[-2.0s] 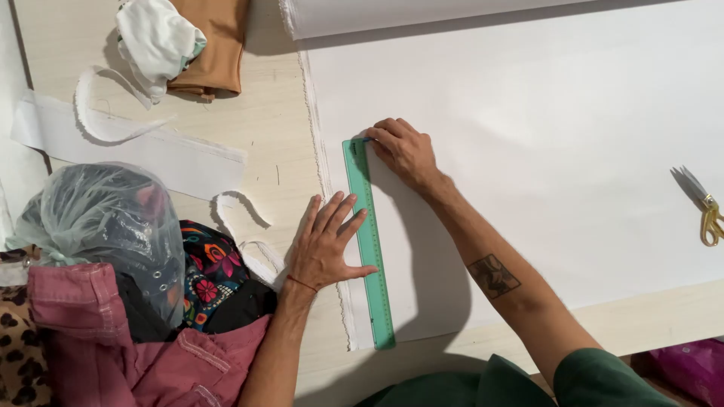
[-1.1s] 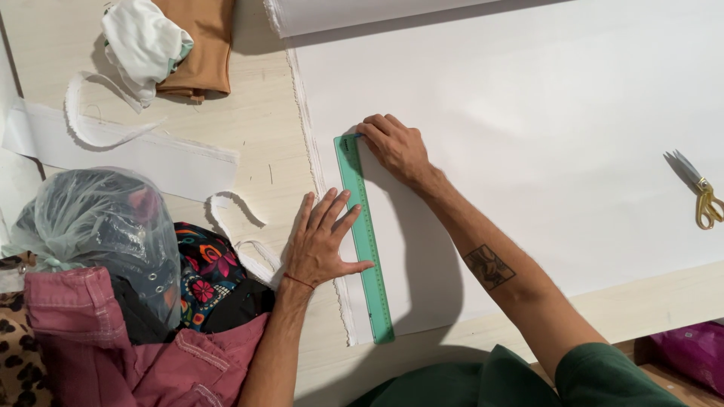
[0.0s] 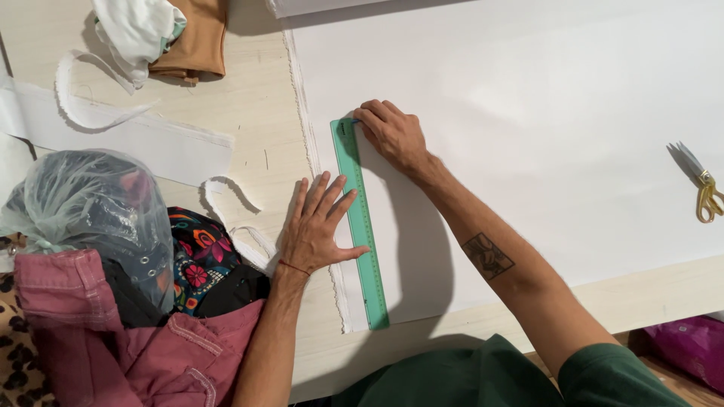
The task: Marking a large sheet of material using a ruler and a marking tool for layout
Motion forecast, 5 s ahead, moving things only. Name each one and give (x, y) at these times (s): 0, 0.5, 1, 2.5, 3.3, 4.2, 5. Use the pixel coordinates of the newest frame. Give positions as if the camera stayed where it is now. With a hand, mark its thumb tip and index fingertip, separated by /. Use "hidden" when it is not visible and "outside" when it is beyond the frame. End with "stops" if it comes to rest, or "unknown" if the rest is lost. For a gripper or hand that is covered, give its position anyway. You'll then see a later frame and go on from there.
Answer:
green plastic ruler: (360, 224) (358, 215) (357, 215) (356, 214) (356, 215) (418, 251) (490, 205)
blue marking chalk: (355, 121) (354, 121) (354, 120) (350, 110) (353, 108) (508, 287) (574, 295)
left hand: (372, 248)/(357, 190) (367, 237)/(354, 181) (367, 239)/(353, 181) (368, 238)/(350, 181) (367, 238)/(348, 181) (426, 268)/(414, 213) (503, 230)/(483, 171)
right hand: (362, 120)/(357, 116) (361, 120)/(356, 116) (360, 120)/(355, 115) (359, 110)/(353, 107) (362, 112)/(356, 107) (510, 293)/(508, 286) (574, 300)/(567, 295)

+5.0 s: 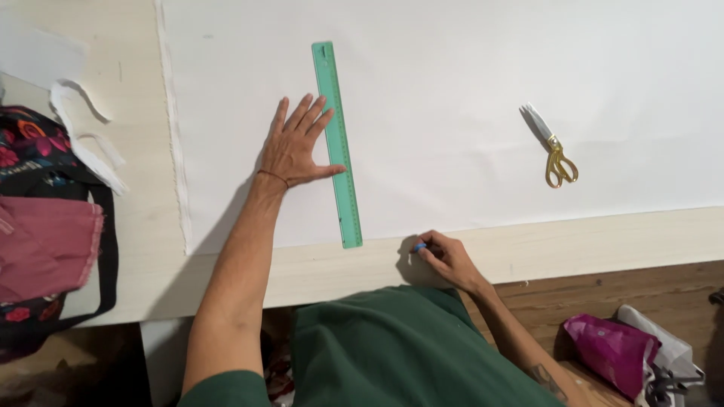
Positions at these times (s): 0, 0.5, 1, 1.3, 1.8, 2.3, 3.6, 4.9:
green plastic ruler: (337, 145) (341, 139) (341, 135) (340, 136) (339, 134) (337, 133) (336, 124) (329, 135)
blue marking chalk: (420, 245) (416, 240) (414, 219) (384, 97) (347, 37) (345, 38) (344, 40) (342, 27)
left hand: (347, 170)/(333, 111) (351, 167)/(341, 106) (352, 163)/(342, 104) (349, 164)/(341, 102) (346, 164)/(337, 101) (345, 162)/(335, 99) (345, 154)/(335, 92) (343, 160)/(323, 102)
right hand: (418, 250)/(415, 246) (417, 242)/(414, 241) (414, 222)/(411, 217) (383, 99)/(386, 90) (351, 37)/(344, 34) (351, 38)/(342, 34) (350, 42)/(343, 35) (348, 31)/(343, 27)

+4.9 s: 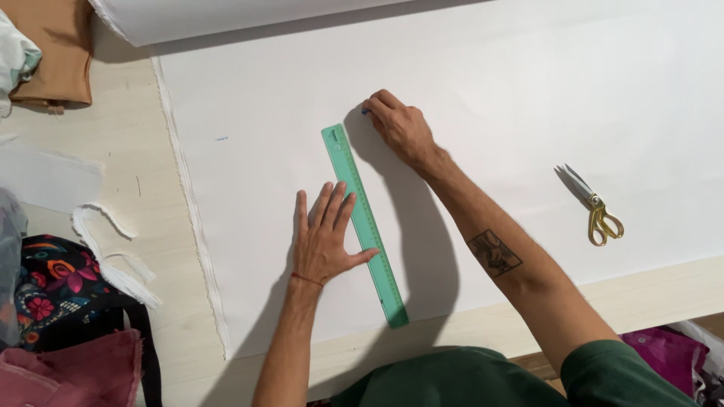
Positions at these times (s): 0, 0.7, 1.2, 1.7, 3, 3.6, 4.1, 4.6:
green plastic ruler: (365, 226) (364, 225) (365, 227) (363, 244) (461, 203) (459, 198) (459, 201) (462, 206)
blue marking chalk: (365, 110) (366, 112) (366, 112) (508, 167) (543, 247) (540, 249) (487, 151) (459, 120)
left hand: (382, 250)/(356, 193) (381, 250)/(355, 194) (382, 249)/(355, 194) (380, 264)/(351, 209) (471, 223)/(457, 172) (470, 219)/(455, 172) (468, 221)/(456, 174) (469, 226)/(458, 180)
right hand: (372, 113)/(367, 109) (376, 113)/(368, 110) (375, 113)/(367, 110) (511, 168)/(512, 160) (531, 249)/(530, 239) (539, 253)/(539, 250) (487, 152)/(487, 146) (462, 120)/(456, 117)

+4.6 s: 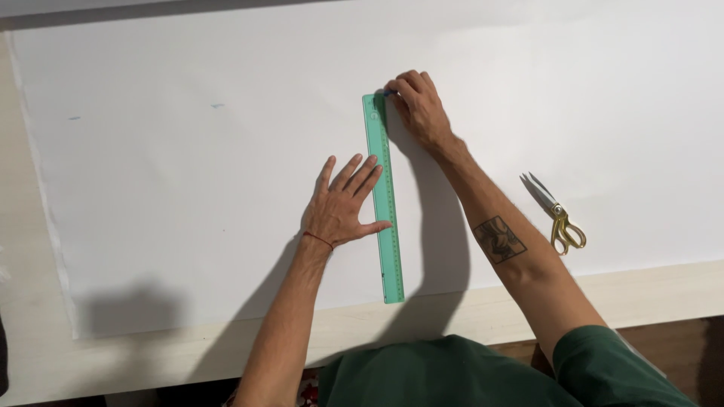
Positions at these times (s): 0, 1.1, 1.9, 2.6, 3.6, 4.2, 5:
green plastic ruler: (384, 198) (381, 192) (380, 190) (379, 196) (377, 206) (375, 209) (493, 271)
blue marking chalk: (390, 92) (386, 97) (386, 96) (385, 87) (384, 88) (410, 79) outside
gold-handled scissors: (558, 214) (558, 214) (558, 214) (558, 214) (558, 214) (558, 214) outside
left hand: (392, 224)/(380, 165) (390, 217)/(380, 160) (390, 215)/(380, 157) (388, 219)/(376, 162) (390, 227)/(369, 174) (389, 227)/(365, 175) (512, 292)/(480, 220)
right hand: (394, 92)/(386, 88) (387, 97)/(381, 92) (387, 98)/(381, 90) (387, 90)/(382, 84) (389, 89)/(383, 86) (411, 81)/(408, 77) outside

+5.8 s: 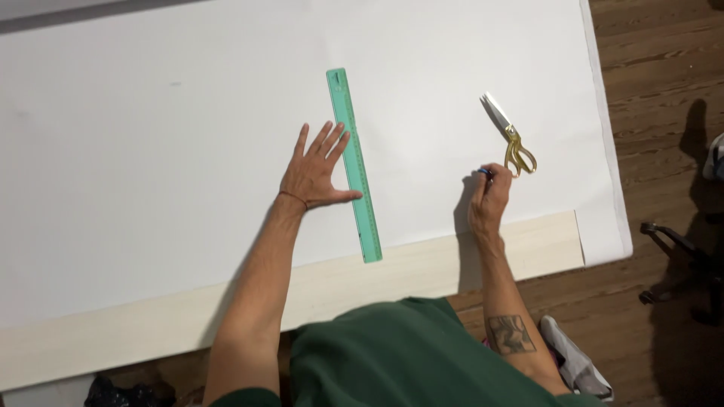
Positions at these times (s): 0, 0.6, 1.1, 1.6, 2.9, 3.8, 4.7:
blue marking chalk: (483, 171) (487, 172) (380, 86) (350, 64) (347, 66) (347, 55) (349, 58)
left hand: (365, 197)/(350, 134) (368, 190)/(353, 128) (361, 188)/(350, 127) (363, 191)/(349, 131) (362, 179)/(347, 119) (362, 179)/(347, 116) (361, 187)/(333, 128)
right hand: (483, 171)/(482, 167) (487, 171)/(487, 168) (383, 91)/(377, 82) (351, 67)/(347, 62) (351, 67)/(346, 61) (351, 55)/(348, 52) (351, 56)/(347, 57)

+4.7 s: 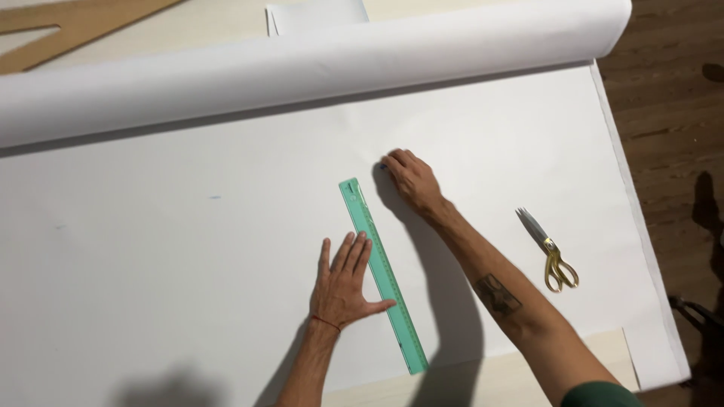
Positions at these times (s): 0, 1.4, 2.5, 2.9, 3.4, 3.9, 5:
green plastic ruler: (384, 276) (344, 369) (518, 267) (517, 256) (518, 252) (518, 255) (514, 249)
blue marking chalk: (385, 166) (475, 266) (593, 379) (588, 378) (582, 376) (531, 170) (501, 155)
gold-handled scissors: (550, 249) (475, 249) (308, 242) stops
left hand: (399, 303)/(371, 242) (359, 391)/(325, 329) (534, 296)/(508, 233) (531, 287)/(511, 223) (529, 282)/(512, 220) stops
right hand: (387, 165)/(383, 164) (474, 268)/(479, 249) (591, 383)/(580, 374) (582, 393)/(576, 391) (589, 381)/(579, 378) (529, 174)/(529, 166) (507, 156)/(500, 152)

